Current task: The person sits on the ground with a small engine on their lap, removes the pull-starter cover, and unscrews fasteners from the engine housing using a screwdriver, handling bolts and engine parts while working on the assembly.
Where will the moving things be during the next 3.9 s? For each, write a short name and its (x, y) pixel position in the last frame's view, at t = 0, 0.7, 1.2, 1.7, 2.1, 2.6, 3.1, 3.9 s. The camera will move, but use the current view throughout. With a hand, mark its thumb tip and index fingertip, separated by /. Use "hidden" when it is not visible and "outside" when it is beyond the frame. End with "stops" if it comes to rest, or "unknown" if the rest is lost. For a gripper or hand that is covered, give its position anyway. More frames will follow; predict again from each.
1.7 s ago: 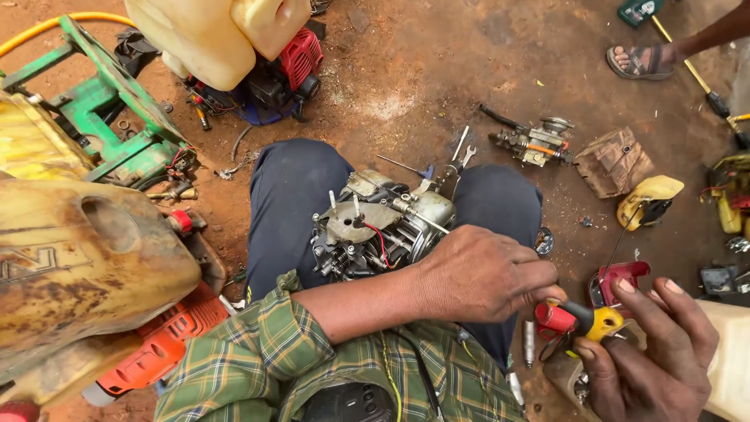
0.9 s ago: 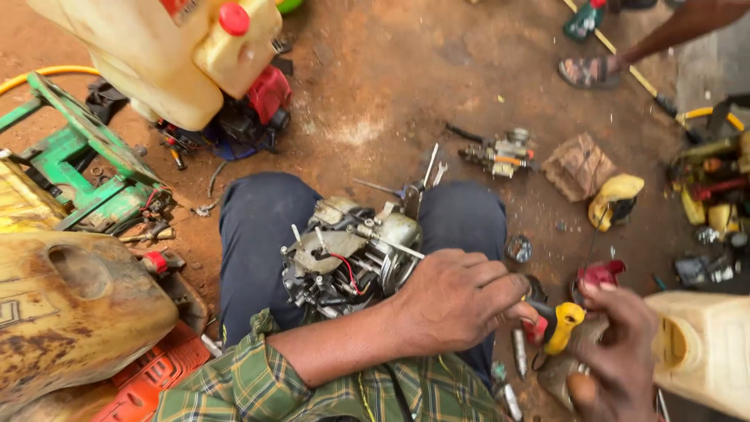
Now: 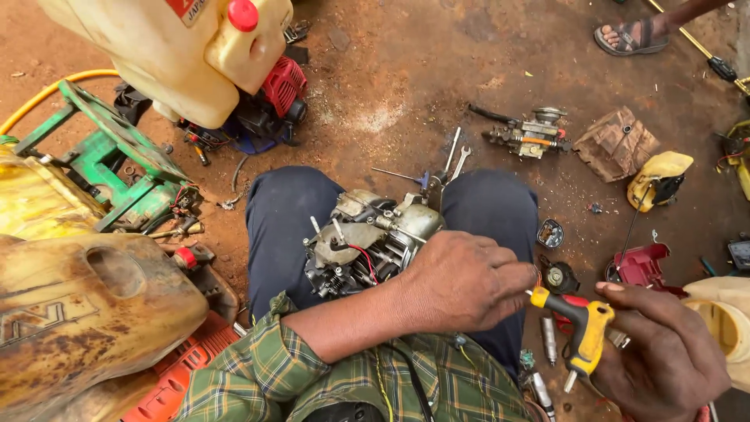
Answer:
small metal engine: (368, 243) (368, 243) (368, 243) (368, 243) (368, 243) (368, 243) (368, 243) (404, 261)
yellow and black T-handle screwdriver: (541, 298) (557, 300) (548, 314) (549, 307) (546, 297) (544, 297) (544, 312) (543, 296)
left hand: (524, 301)/(522, 279) (565, 323)/(556, 287) (539, 319)/(554, 291) (530, 313)/(565, 283) (526, 297)/(560, 275) (529, 305)/(546, 280) (525, 314)/(539, 288) (420, 255)/(407, 197)
right hand: (585, 322)/(615, 316) (623, 398)/(596, 323) (651, 381)/(599, 296) (630, 411)/(581, 322) (584, 333)/(607, 306) (597, 344)/(622, 291) (595, 352)/(591, 308) (589, 320)/(530, 304)

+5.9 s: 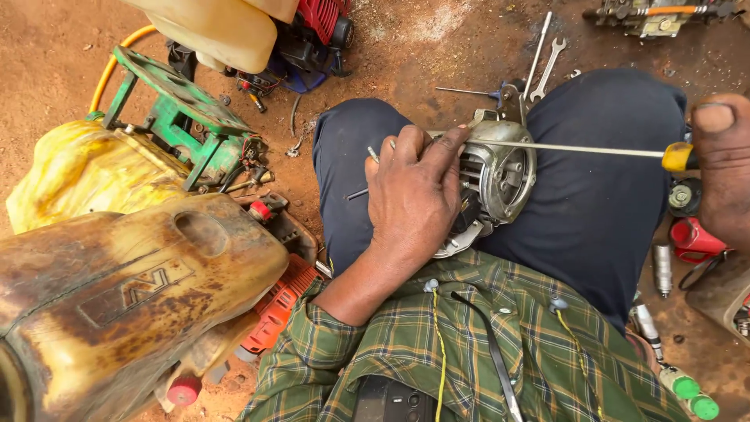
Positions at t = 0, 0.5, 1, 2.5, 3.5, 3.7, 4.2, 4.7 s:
small metal engine: (466, 185) (467, 181) (463, 162) (452, 162) (480, 185) (481, 187) (469, 195) (479, 190)
yellow and black T-handle screwdriver: hidden hidden (633, 133) (682, 266) (698, 244) (680, 274) (645, 267) (685, 268)
left hand: (459, 158)/(466, 129) (446, 162)/(465, 128) (436, 148)/(441, 112) (403, 96)/(380, 103) (496, 217)/(512, 174) (490, 216)/(505, 175) (479, 238)/(504, 182) (486, 235)/(524, 171)

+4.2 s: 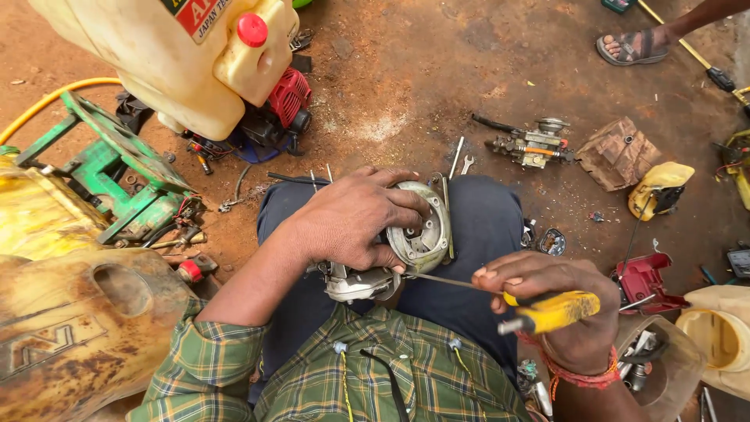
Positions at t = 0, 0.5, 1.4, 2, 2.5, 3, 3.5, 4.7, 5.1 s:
small metal engine: (387, 240) (396, 236) (387, 221) (389, 218) (390, 217) (391, 219) (377, 217) (390, 215) (389, 219)
yellow and black T-handle screwdriver: (511, 299) (534, 297) (516, 295) (519, 300) (522, 301) (508, 309) (526, 284) (526, 309) (520, 311)
left hand: (392, 277)/(415, 231) (398, 275)/(430, 223) (438, 284)/(432, 257) (432, 275)/(427, 250) (431, 276)/(427, 255) (428, 278)/(424, 257) (424, 271)/(419, 257) (426, 285)/(430, 256) (432, 288)/(430, 255)
right hand: (520, 319)/(518, 279) (554, 316)/(536, 293) (533, 305)/(520, 265) (518, 316)/(519, 282) (520, 319)/(521, 282) (505, 325)/(503, 293) (520, 314)/(529, 283) (537, 323)/(526, 295) (520, 333)/(527, 303)

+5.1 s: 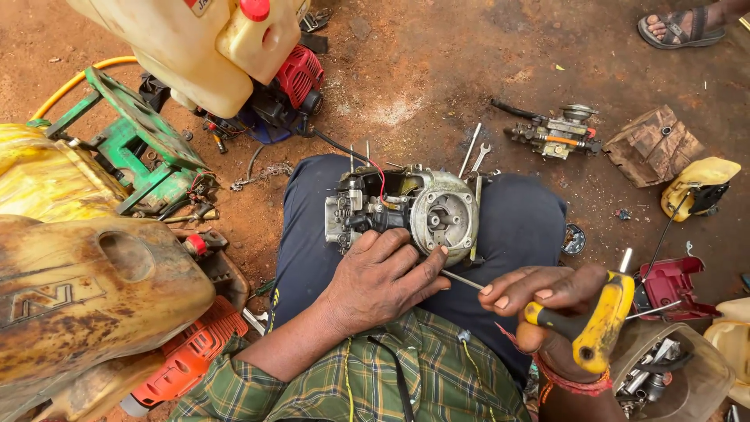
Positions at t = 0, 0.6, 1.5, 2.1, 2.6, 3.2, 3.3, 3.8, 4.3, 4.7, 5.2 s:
small metal engine: (402, 213) (405, 218) (416, 218) (394, 239) stops
yellow and black T-handle screwdriver: (533, 313) (544, 294) (625, 273) (553, 290) (539, 298) (542, 296) (534, 298) (529, 309) (510, 293) (519, 327) (522, 330)
left hand: (443, 286)/(442, 251) (442, 279)/(448, 255) (453, 278)/(457, 252) (534, 300)/(528, 291) (524, 305)/(508, 295) (519, 307)/(499, 296) (520, 307)/(496, 297) (514, 319)/(494, 310) (513, 311)/(495, 306) (509, 325)/(493, 312) (511, 331)/(493, 320)
right hand: (532, 336)/(541, 305) (620, 325)/(638, 268) (719, 272)/(695, 255) (579, 368)/(564, 331) (605, 340)/(592, 296) (616, 382)/(574, 319) (628, 381)/(583, 299) (614, 375)/(572, 322) (571, 357)/(569, 327) (627, 378)/(601, 319) (571, 390)/(555, 343)

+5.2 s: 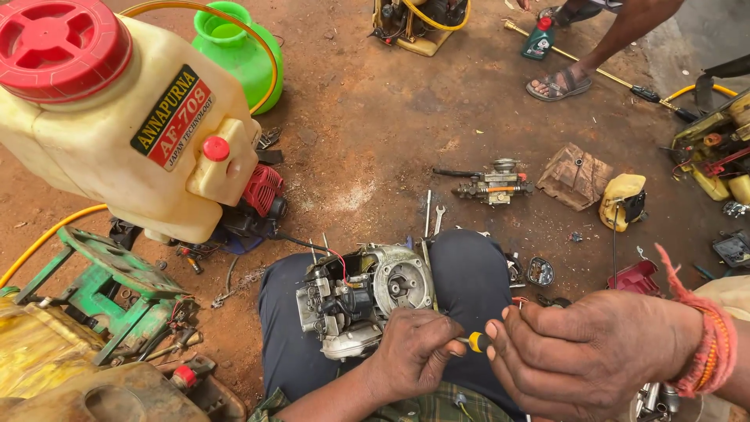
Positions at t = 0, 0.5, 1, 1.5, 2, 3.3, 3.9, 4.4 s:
small metal engine: (363, 297) (363, 297) (363, 304) (370, 298) (370, 300) (360, 308) (350, 317) (350, 307)
yellow and black T-handle screwdriver: (476, 342) (471, 338) (484, 338) (483, 327) (488, 324) hidden (498, 190) (478, 282)
left hand: (470, 346)/(457, 341) (459, 354)/(450, 346) (416, 346)/(418, 318) (384, 343)/(323, 284) (362, 334)/(318, 278) (339, 308)/(316, 269) (329, 316)/(305, 272) (306, 286)/(305, 261)
right hand: (523, 382)/(498, 345) (515, 408)/(515, 373) (516, 314)/(477, 304) (498, 331)/(507, 336) (507, 326)/(514, 327) unknown

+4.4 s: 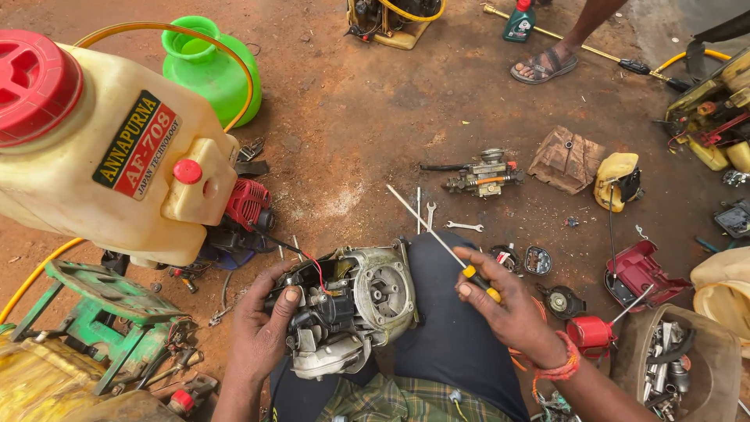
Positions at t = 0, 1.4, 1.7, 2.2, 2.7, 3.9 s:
small metal engine: (346, 307) (346, 317) (350, 313) (334, 285) (331, 286) (332, 292)
yellow and black T-handle screwdriver: (469, 272) (426, 335) (483, 303) (504, 329) (501, 322) (504, 336)
left hand: (295, 291)/(294, 266) (334, 281)/(332, 255) (336, 281)/(326, 253) (316, 279)/(291, 241) (303, 295)/(286, 248) (296, 275)/(287, 244)
right hand: (462, 288)/(459, 252) (415, 351)/(402, 310) (473, 325)/(465, 276) (517, 339)/(481, 313) (516, 336)/(477, 312) (515, 340)/(482, 343)

